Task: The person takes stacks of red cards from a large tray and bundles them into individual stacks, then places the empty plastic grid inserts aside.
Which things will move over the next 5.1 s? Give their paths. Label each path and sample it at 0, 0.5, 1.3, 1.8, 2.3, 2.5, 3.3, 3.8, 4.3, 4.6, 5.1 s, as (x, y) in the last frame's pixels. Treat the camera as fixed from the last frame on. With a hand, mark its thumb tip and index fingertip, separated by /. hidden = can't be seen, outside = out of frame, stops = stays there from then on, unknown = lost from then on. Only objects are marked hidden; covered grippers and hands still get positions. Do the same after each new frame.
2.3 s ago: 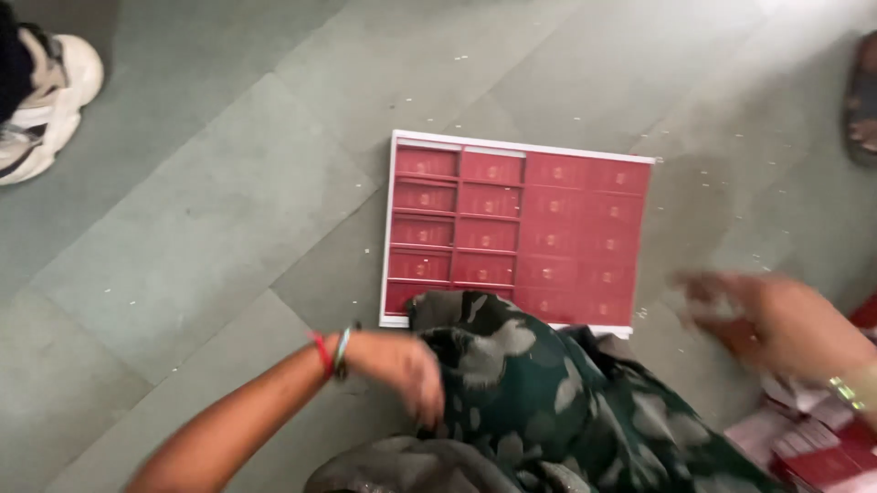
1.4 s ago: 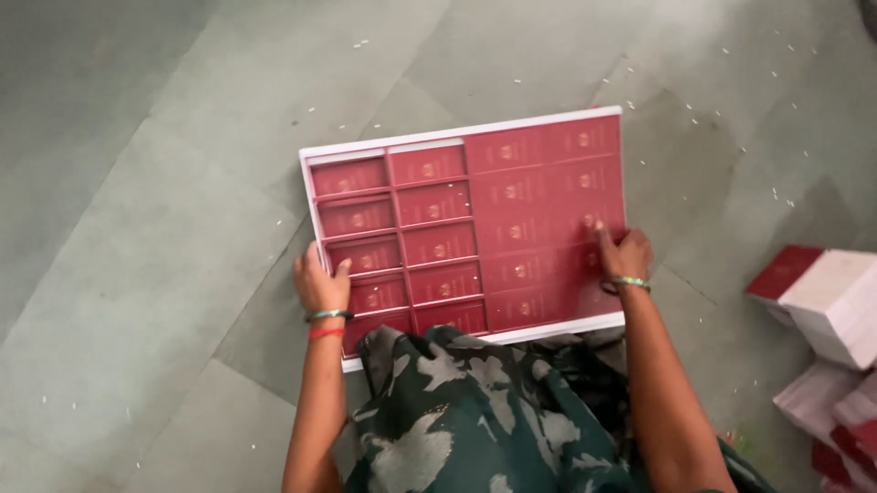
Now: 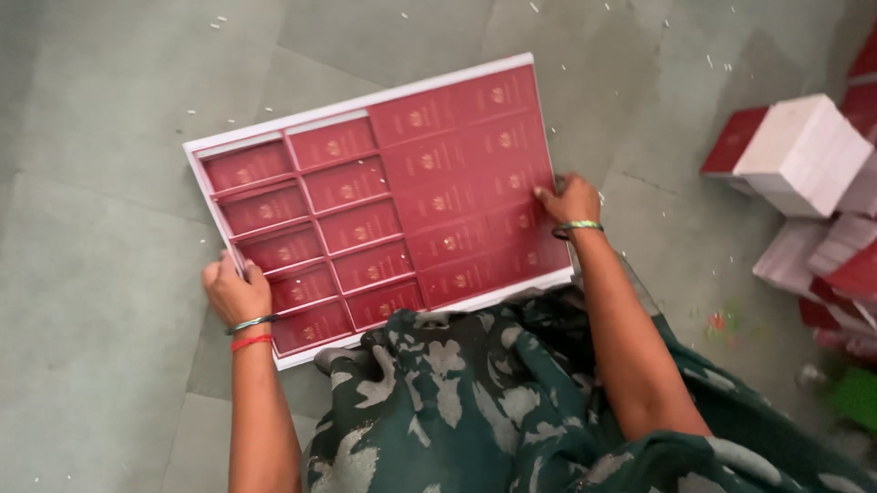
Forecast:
large red die-cut card sheets with white border: (388, 216) (386, 193) (393, 190) (391, 191) (390, 184) (391, 186) (381, 184) (368, 201) (380, 201) (402, 199) (383, 209)
left hand: (251, 263)/(232, 247) (467, 305)/(465, 242) (477, 282)/(483, 263) (558, 269)/(571, 251) (566, 269)/(570, 250) (571, 271)/(571, 258) (561, 260)/(572, 244) (418, 217)/(365, 179) (427, 217)/(373, 178) (362, 266)/(279, 230) (345, 346)/(306, 291)
right hand: (539, 188)/(560, 185) (547, 206)/(560, 199) (559, 280)/(575, 284) (546, 286)/(540, 283) (550, 280)/(545, 274) (553, 277)/(549, 270) (561, 265)/(559, 261) (517, 214)/(547, 199) (516, 219)/(541, 213) (530, 232)/(561, 220) (499, 183)/(535, 129)

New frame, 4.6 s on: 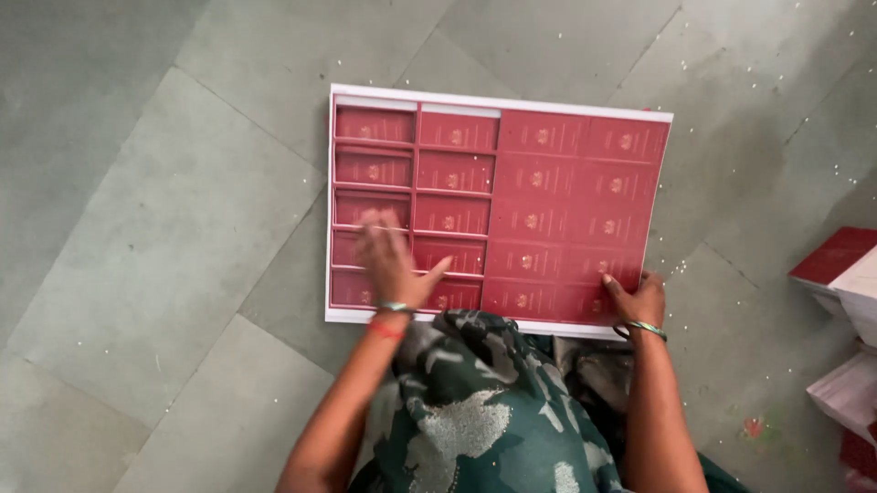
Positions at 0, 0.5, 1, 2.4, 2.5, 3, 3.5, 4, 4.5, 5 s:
large red die-cut card sheets with white border: (491, 216) (479, 220) (470, 222) (467, 211) (466, 207) (471, 212) (469, 211) (470, 212) (462, 216) (467, 205)
bundle of red cards: hidden hidden hidden hidden hidden hidden (506, 145) (541, 143) (568, 179) (516, 203)
left hand: (450, 266)/(393, 212) (404, 338)/(389, 274) (398, 325)/(414, 305) (489, 118)/(494, 135) (489, 117)/(494, 140) (488, 118)/(484, 145) (494, 129)/(487, 154) (495, 133)/(496, 145) (486, 136)/(493, 142) (491, 201)/(498, 195)
right hand: (604, 279)/(635, 277) (592, 225)/(642, 184) (528, 166)/(544, 110) (518, 155)/(533, 122) (510, 152)/(520, 121) (513, 156)/(508, 139) (529, 135)/(513, 120) (504, 161)/(512, 136) (541, 175)/(541, 169) (508, 186)/(521, 176)

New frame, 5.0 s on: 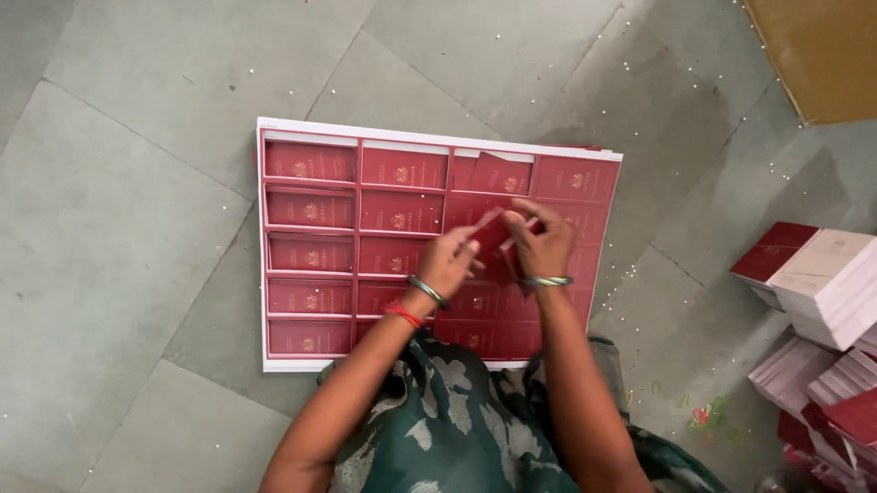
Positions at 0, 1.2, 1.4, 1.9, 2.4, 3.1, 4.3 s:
bundle of red cards: (496, 244) (524, 200) (524, 211) (521, 182) (476, 215) (485, 262) (488, 234)
left hand: (469, 239)/(476, 229) (460, 225)/(440, 195) (458, 217)/(445, 193) (459, 221)/(456, 202) (470, 227)/(470, 217) (454, 229)/(456, 221) (451, 199)/(464, 216)
right hand: (489, 229)/(502, 215) (464, 177)/(500, 151) (465, 178)/(498, 156) (471, 170)/(499, 170) (474, 184)/(492, 191) (502, 268)/(508, 233) (462, 235)/(482, 214)

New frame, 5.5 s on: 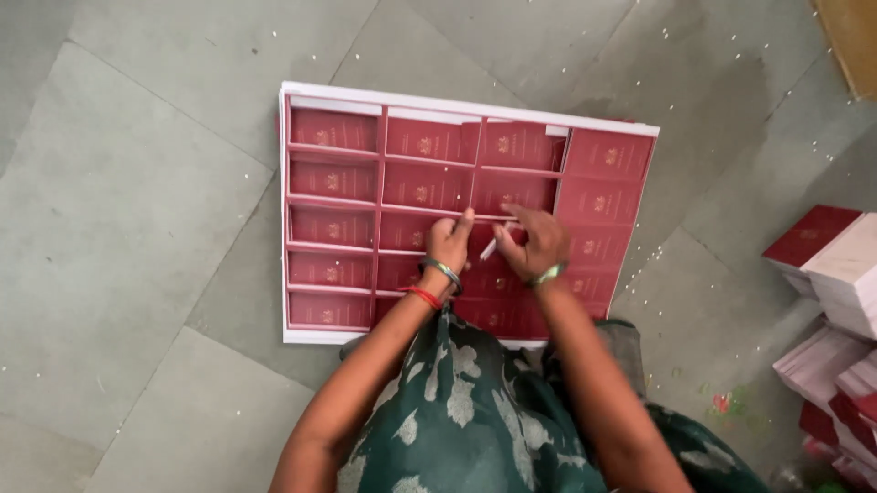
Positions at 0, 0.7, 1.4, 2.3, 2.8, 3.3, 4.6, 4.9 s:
bundle of red cards: (507, 244) (512, 260) (503, 270) (517, 283) (562, 264) (513, 327) (524, 319) (535, 298)
left hand: (471, 215)/(468, 239) (462, 217)/(473, 229) (463, 269)/(468, 267) (456, 257)/(467, 279) (456, 267)/(466, 268) (454, 291)/(453, 281) (456, 296)/(467, 313) (453, 297)/(461, 313)
right hand: (487, 229)/(501, 212) (487, 231)/(501, 209) (470, 270)/(489, 260) (466, 291)/(488, 268) (521, 251)/(520, 240) (470, 298)/(473, 295) (469, 341)/(485, 308) (516, 292)/(527, 279)

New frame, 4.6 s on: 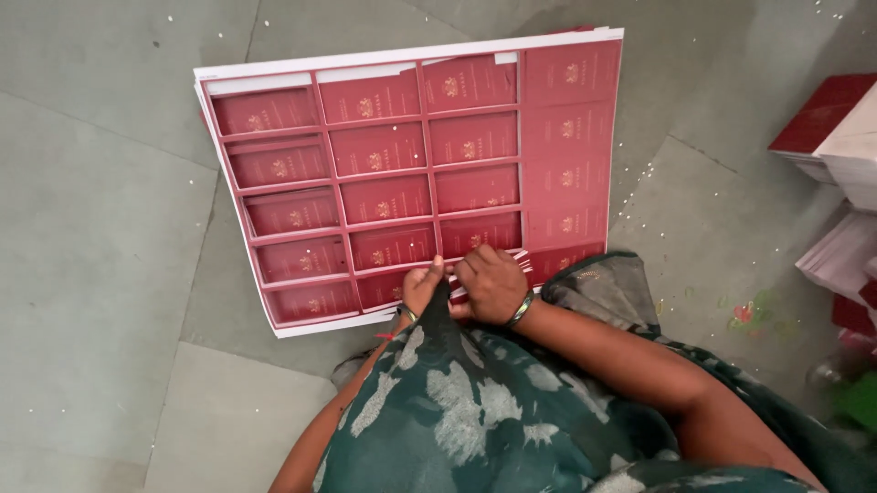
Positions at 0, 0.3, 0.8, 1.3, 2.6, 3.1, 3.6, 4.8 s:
bundle of red cards: (491, 277) (508, 249) (684, 153) (737, 155) (740, 170) stops
left hand: (438, 259)/(454, 273) (438, 261)/(451, 274) (411, 259)/(413, 244) (534, 114)/(517, 112) (548, 49)/(544, 74) (532, 47)/(538, 75) (562, 59)/(561, 72) (540, 115)/(523, 128)
right hand: (447, 307)/(456, 270) (496, 244)/(506, 228) (629, 138)/(674, 125) (741, 150)/(771, 150) (618, 61)/(632, 31) (572, 108)/(586, 73) (574, 111)/(589, 78) (572, 117)/(568, 123)

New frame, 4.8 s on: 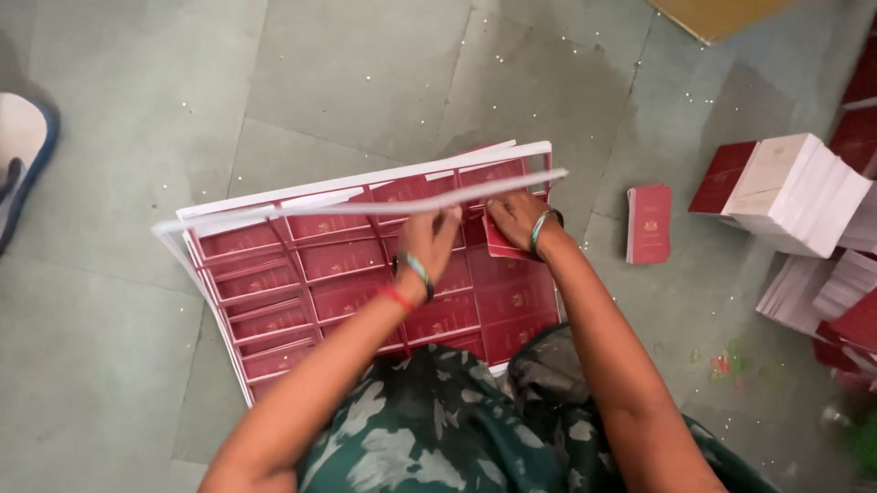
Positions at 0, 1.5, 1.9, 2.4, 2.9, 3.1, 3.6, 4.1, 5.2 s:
large red die-cut card sheets with white border: (381, 281) (373, 259) (368, 277) (370, 282) (383, 276) (383, 280) (381, 276) stops
bundle of red cards: (510, 236) (508, 218) (526, 212) (507, 262) (511, 276) (505, 273) (567, 247) (533, 315) (525, 303)
left hand: (457, 206)/(450, 218) (454, 200)/(459, 224) (449, 209)/(459, 224) (447, 209)/(466, 228) (475, 259)/(479, 263) (467, 249)/(482, 266) (462, 250)/(477, 265) (482, 306)/(483, 297) (477, 289)/(493, 307)
right hand: (493, 203)/(495, 208) (460, 218)/(481, 217) (534, 186)/(526, 200) (472, 217)/(483, 227) (480, 241)/(493, 246) (482, 254)/(490, 244) (508, 255)/(512, 249) (493, 291)/(511, 292) (485, 316)/(502, 300)

